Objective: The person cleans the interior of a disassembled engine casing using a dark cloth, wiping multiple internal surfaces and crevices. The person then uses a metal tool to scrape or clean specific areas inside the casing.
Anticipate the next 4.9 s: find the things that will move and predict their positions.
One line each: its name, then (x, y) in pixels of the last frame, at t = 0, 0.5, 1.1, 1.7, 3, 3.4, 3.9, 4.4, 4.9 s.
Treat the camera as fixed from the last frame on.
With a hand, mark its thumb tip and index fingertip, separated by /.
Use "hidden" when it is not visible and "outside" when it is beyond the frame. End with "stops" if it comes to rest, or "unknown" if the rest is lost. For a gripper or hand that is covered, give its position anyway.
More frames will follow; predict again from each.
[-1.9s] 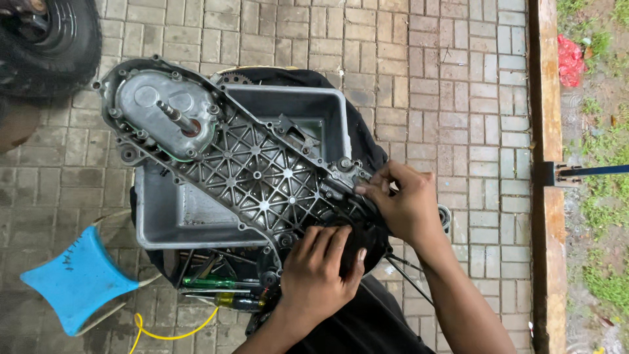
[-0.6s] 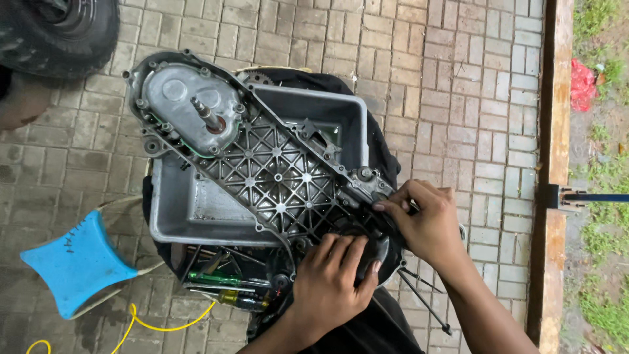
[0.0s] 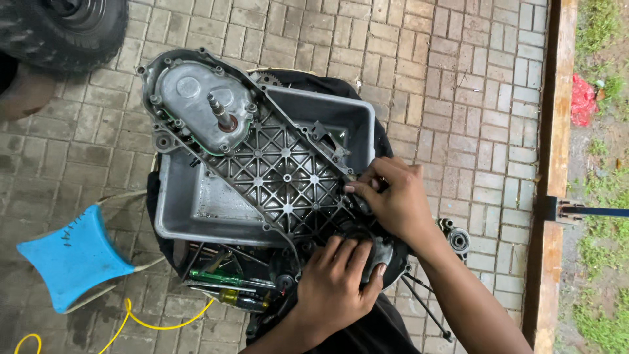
dark grey cloth: hidden hidden hidden hidden hidden hidden hidden (327, 295) (345, 291)
small metal scraper blade: (358, 184) (364, 182) (344, 158) (365, 177) (352, 163) (416, 244) hidden hidden hidden
left hand: (383, 265)/(369, 248) (380, 268)/(368, 249) (380, 266)/(369, 248) (381, 266)/(368, 244) (382, 271)/(370, 247) (381, 282)/(374, 272) (216, 311)/(220, 305) (210, 291)/(212, 276) (200, 289)/(204, 281)
right hand: (345, 189)/(365, 190) (351, 188)/(376, 190) (330, 164)/(354, 165) (354, 182)/(374, 184) (340, 166)/(363, 173) (405, 248)/(425, 256) (329, 341)/(325, 341) (319, 296)/(333, 282) (368, 298)/(365, 291)

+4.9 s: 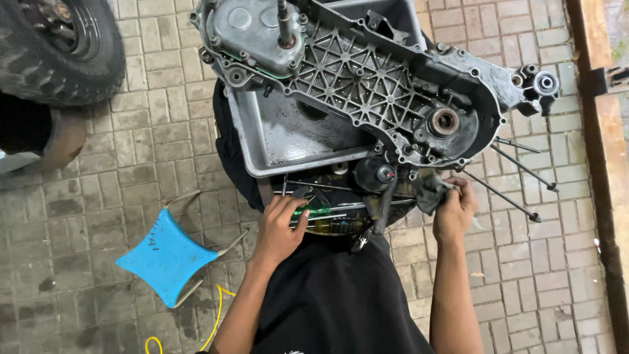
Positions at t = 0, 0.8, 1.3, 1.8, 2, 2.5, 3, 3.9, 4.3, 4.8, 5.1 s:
dark grey cloth: (429, 191) (456, 154) (495, 71) (525, 77) (570, 68) (551, 119) (514, 78) (579, 98) (504, 44) (536, 62) (515, 67)
left hand: (308, 211)/(308, 203) (444, 156)/(449, 151) (432, 94)/(418, 81) (435, 91)/(417, 83) (432, 93)/(413, 81) (414, 67)/(403, 61) (418, 66)/(407, 60) stops
right hand: (455, 189)/(450, 182) (479, 133)/(456, 120) (487, 73)/(495, 66) (518, 85)/(511, 79) (560, 74)/(553, 64) (554, 118)/(538, 117) (505, 80)/(504, 74) (568, 98)/(563, 94) (493, 47)/(494, 41) (524, 70)/(521, 53) (497, 67)/(498, 57)

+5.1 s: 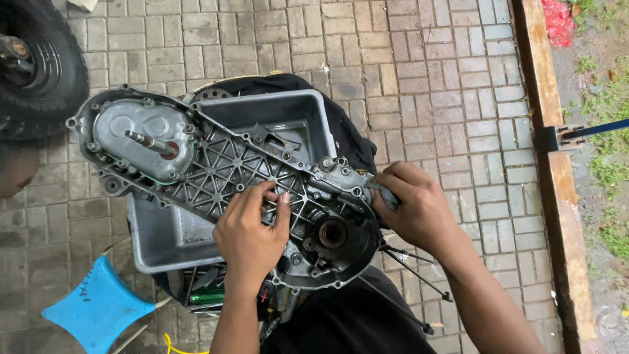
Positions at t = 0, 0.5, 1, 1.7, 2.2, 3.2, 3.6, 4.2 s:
dark grey cloth: (386, 196) (384, 204) (379, 199) (384, 191) (406, 191) (366, 319) (332, 291) (337, 268)
left hand: (285, 195)/(275, 186) (284, 196)/(274, 188) (284, 197)/(274, 188) (283, 196)/(274, 188) (282, 196)/(273, 188) (278, 195)/(268, 191) (277, 204)/(273, 199) (281, 204)/(276, 196)
right hand: (371, 192)/(370, 184) (382, 204)/(372, 201) (386, 201)/(378, 201) (383, 195)/(377, 197) (398, 185)/(391, 178) (379, 347)/(366, 338) (327, 309)/(325, 304) (305, 303)/(309, 293)

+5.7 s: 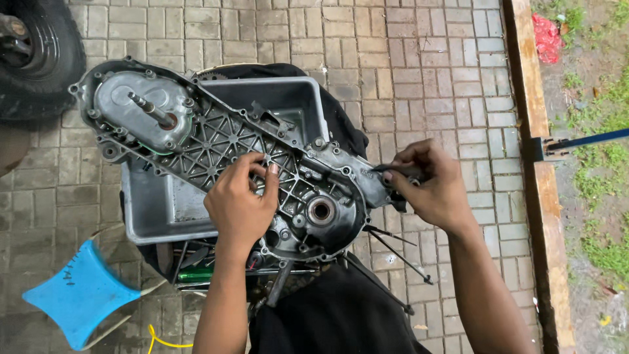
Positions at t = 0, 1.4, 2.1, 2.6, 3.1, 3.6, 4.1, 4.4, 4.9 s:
small metal scraper blade: (391, 169) (380, 145) (361, 168) (363, 167) (364, 158) (366, 160) (389, 149) (384, 169) (378, 169)
right hand: (391, 172)/(399, 158) (388, 140)/(379, 146) (368, 168)/(361, 170) (369, 165)/(362, 164) (368, 164)/(367, 160) (369, 167)/(368, 162) (386, 155)/(387, 151) (380, 176)/(378, 169) (377, 179)/(377, 174)

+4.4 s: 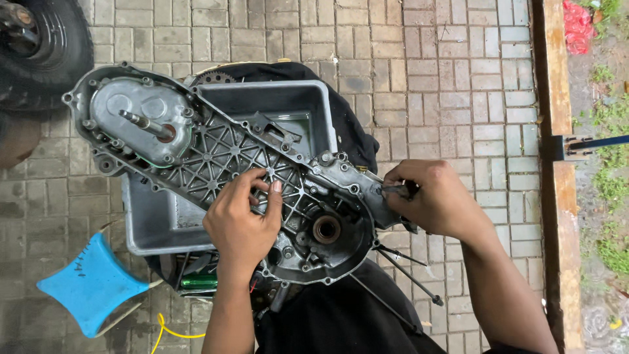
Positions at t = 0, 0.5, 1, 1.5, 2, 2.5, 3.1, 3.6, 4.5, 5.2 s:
small metal scraper blade: (395, 189) (388, 186) (401, 200) (400, 201) (390, 187) (392, 198) (392, 196) (386, 190) (383, 188) (349, 176)
right hand: (390, 196)/(388, 189) (387, 197)/(386, 192) (397, 209)/(394, 202) (395, 205)/(394, 201) (385, 196)/(385, 189) (386, 204)/(384, 196) (387, 201)/(385, 195) (380, 196)/(378, 190) (375, 192)/(376, 187) (344, 181)/(339, 176)

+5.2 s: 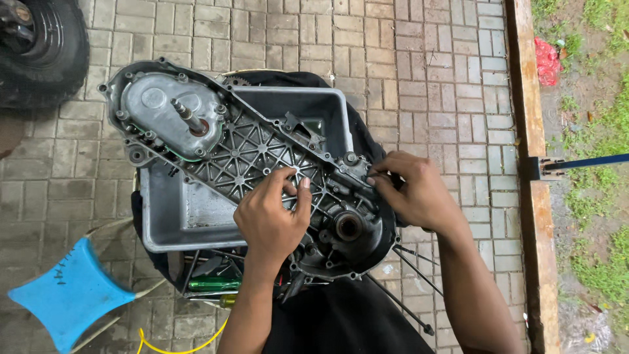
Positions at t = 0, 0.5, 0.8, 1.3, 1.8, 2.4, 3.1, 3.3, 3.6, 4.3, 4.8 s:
small metal scraper blade: (378, 175) (381, 185) (384, 194) (371, 190) (356, 181) (371, 195) (347, 181) (374, 196) (387, 200) (385, 197) (391, 200)
right hand: (374, 180)/(368, 175) (376, 189)/(372, 183) (381, 198)/(377, 192) (367, 190)/(364, 188) (354, 183)/(356, 183) (367, 199)/(382, 194) (341, 188)/(359, 189) (369, 202)/(388, 203) (379, 208)/(400, 210) (377, 209)/(395, 210) (382, 215)/(399, 213)

